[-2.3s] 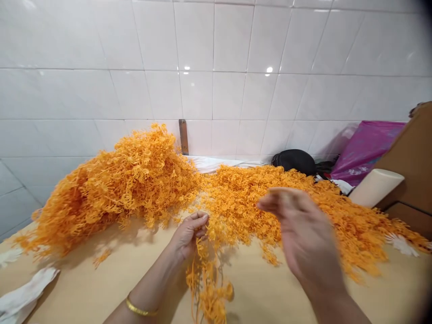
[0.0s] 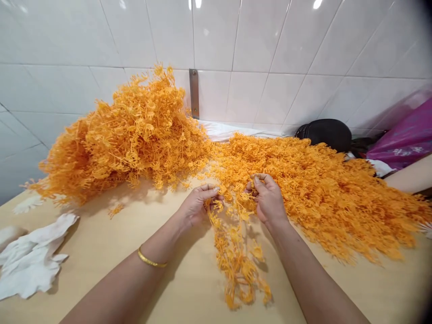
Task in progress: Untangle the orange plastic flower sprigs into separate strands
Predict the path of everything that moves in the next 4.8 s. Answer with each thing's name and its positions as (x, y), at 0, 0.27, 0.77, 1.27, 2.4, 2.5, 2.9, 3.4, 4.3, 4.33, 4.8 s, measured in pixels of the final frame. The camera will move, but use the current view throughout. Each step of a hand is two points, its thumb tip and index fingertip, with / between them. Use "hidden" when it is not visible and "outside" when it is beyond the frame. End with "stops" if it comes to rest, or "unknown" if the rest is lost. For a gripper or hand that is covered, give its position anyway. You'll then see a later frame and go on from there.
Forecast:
orange plastic flower sprig: (236, 248) (227, 243) (226, 252) (217, 225) (199, 216) (190, 219) (180, 209) (190, 208) (183, 212) (183, 212) (179, 211)
left hand: (221, 190)/(217, 191) (217, 188)/(214, 188) (226, 190)/(217, 196) (200, 183)/(192, 186) (232, 203)/(227, 208) (224, 203)/(216, 199) (215, 196)/(209, 189) (228, 198)/(227, 199) (223, 194)/(223, 198) (222, 193)/(223, 197) (212, 189)/(214, 191)
right hand: (254, 177)/(255, 179) (233, 188)/(232, 187) (228, 189)/(231, 199) (265, 173)/(266, 185) (242, 181)/(248, 191) (234, 185)/(239, 192) (249, 179)/(252, 174) (240, 175)/(244, 185) (248, 175)/(248, 180) (245, 178)/(245, 180) (218, 205)/(218, 199)

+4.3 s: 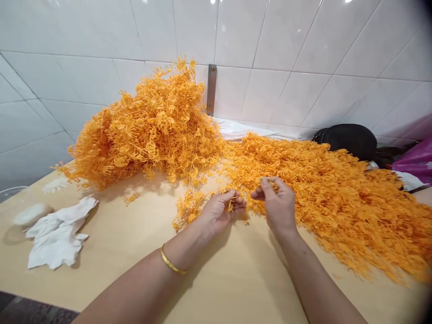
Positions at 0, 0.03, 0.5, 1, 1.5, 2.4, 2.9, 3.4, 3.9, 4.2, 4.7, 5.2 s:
orange plastic flower sprig: (194, 207) (194, 207) (190, 205) (182, 197) (195, 203) (216, 201) (223, 194) (222, 195) (215, 210) (223, 199) (254, 181) (204, 177)
left hand: (235, 193)/(236, 197) (234, 192)/(235, 195) (223, 187)/(226, 189) (215, 183)/(215, 187) (237, 200)/(235, 204) (254, 214)/(255, 225) (245, 202)/(240, 208) (253, 213)/(250, 218) (252, 229)/(249, 223) (251, 214)/(247, 208) (259, 181)/(257, 172) (191, 185)/(194, 178)
right hand: (264, 176)/(263, 181) (260, 178)/(259, 180) (230, 203)/(230, 197) (222, 219)/(231, 229) (230, 200)/(226, 182) (246, 186)/(242, 187) (247, 185)/(251, 192) (269, 185)/(268, 177) (243, 208)/(236, 205) (254, 184)/(254, 193) (273, 149)/(272, 162) (304, 147)/(302, 158)

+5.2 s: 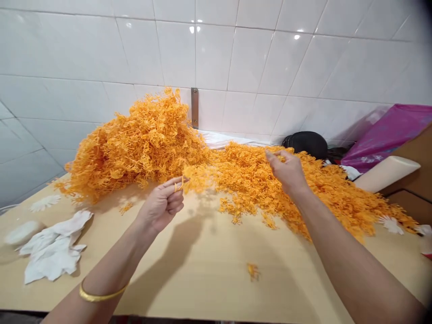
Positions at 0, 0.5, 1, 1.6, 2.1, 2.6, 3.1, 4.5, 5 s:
orange plastic flower sprig: (194, 179) (175, 218) (166, 222) (227, 239) (204, 235) (208, 229) (211, 234) (204, 224) (204, 216)
left hand: (184, 186)/(186, 181) (166, 208)/(174, 212) (155, 216)/(156, 225) (198, 221)/(201, 224) (198, 213)/(194, 212) (196, 209)/(195, 213) (197, 249)/(195, 252) (214, 237)/(209, 243) (204, 224)/(203, 224)
right hand: (266, 152)/(267, 160) (232, 284)/(220, 253) (214, 200)/(216, 192) (224, 217)/(226, 215) (216, 216)/(217, 218) (225, 231)/(224, 231) (220, 257)/(215, 262) (214, 266)/(209, 276) (221, 241)/(222, 253)

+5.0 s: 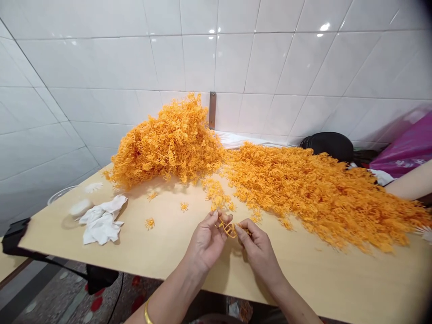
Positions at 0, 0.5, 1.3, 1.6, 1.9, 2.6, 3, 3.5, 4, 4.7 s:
orange plastic flower sprig: (221, 205) (222, 207) (221, 212) (228, 210) (235, 214) (232, 213) (232, 213) (226, 219) (223, 218) (223, 234)
left hand: (220, 212)/(219, 212) (224, 221)/(223, 221) (224, 217)/(228, 224) (226, 211)/(231, 216) (234, 221)/(234, 229) (220, 209)/(225, 215) (232, 217)/(232, 222) (228, 209)/(227, 207) (221, 210)/(217, 208) (215, 208)/(220, 213)
right hand: (236, 227)/(236, 238) (241, 219)/(243, 214) (269, 183)/(275, 192) (258, 196)/(260, 192) (227, 221)/(226, 212) (276, 209)/(283, 200) (234, 206)/(236, 210) (235, 211)/(235, 208) (236, 209)/(235, 204) (225, 196)/(226, 203)

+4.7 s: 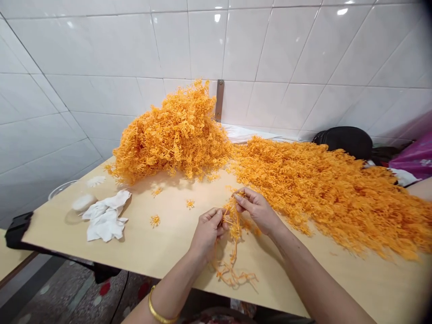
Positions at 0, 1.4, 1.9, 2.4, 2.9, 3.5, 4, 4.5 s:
orange plastic flower sprig: (234, 236) (237, 238) (238, 237) (239, 240) (249, 233) (220, 244) (232, 206) (249, 201)
left hand: (225, 207)/(229, 213) (227, 197)/(231, 208) (240, 230)/(235, 225) (236, 218)/(237, 224) (240, 214)/(242, 226) (215, 209)/(209, 232) (230, 196)/(216, 209) (251, 187)/(238, 196)
right hand: (236, 196)/(237, 203) (242, 217)/(240, 218) (250, 212)/(252, 217) (257, 211)/(260, 219) (277, 196)/(280, 204) (270, 213)/(266, 210) (258, 187)/(251, 180) (271, 174)/(268, 170)

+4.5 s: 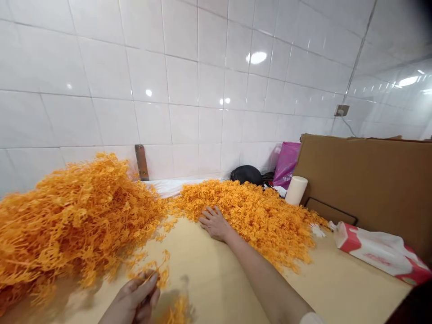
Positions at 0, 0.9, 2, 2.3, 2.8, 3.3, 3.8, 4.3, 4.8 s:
orange plastic flower sprig: (165, 290) outside outside outside outside outside outside outside (170, 313)
left hand: (164, 268)/(154, 288) (176, 267)/(177, 278) (186, 281)/(182, 297) (190, 290)/(185, 304) (173, 268)/(175, 273) (176, 269)/(173, 279) (174, 264)/(172, 271) (163, 262)/(161, 269) (160, 256)/(163, 252)
right hand: (201, 225)/(198, 221) (180, 248)/(185, 259) (195, 230)/(196, 236) (176, 258)/(185, 261) (188, 251)/(189, 254) (204, 227)/(208, 237) (172, 275)/(177, 277) (193, 243)/(195, 249) (180, 257)/(183, 268)

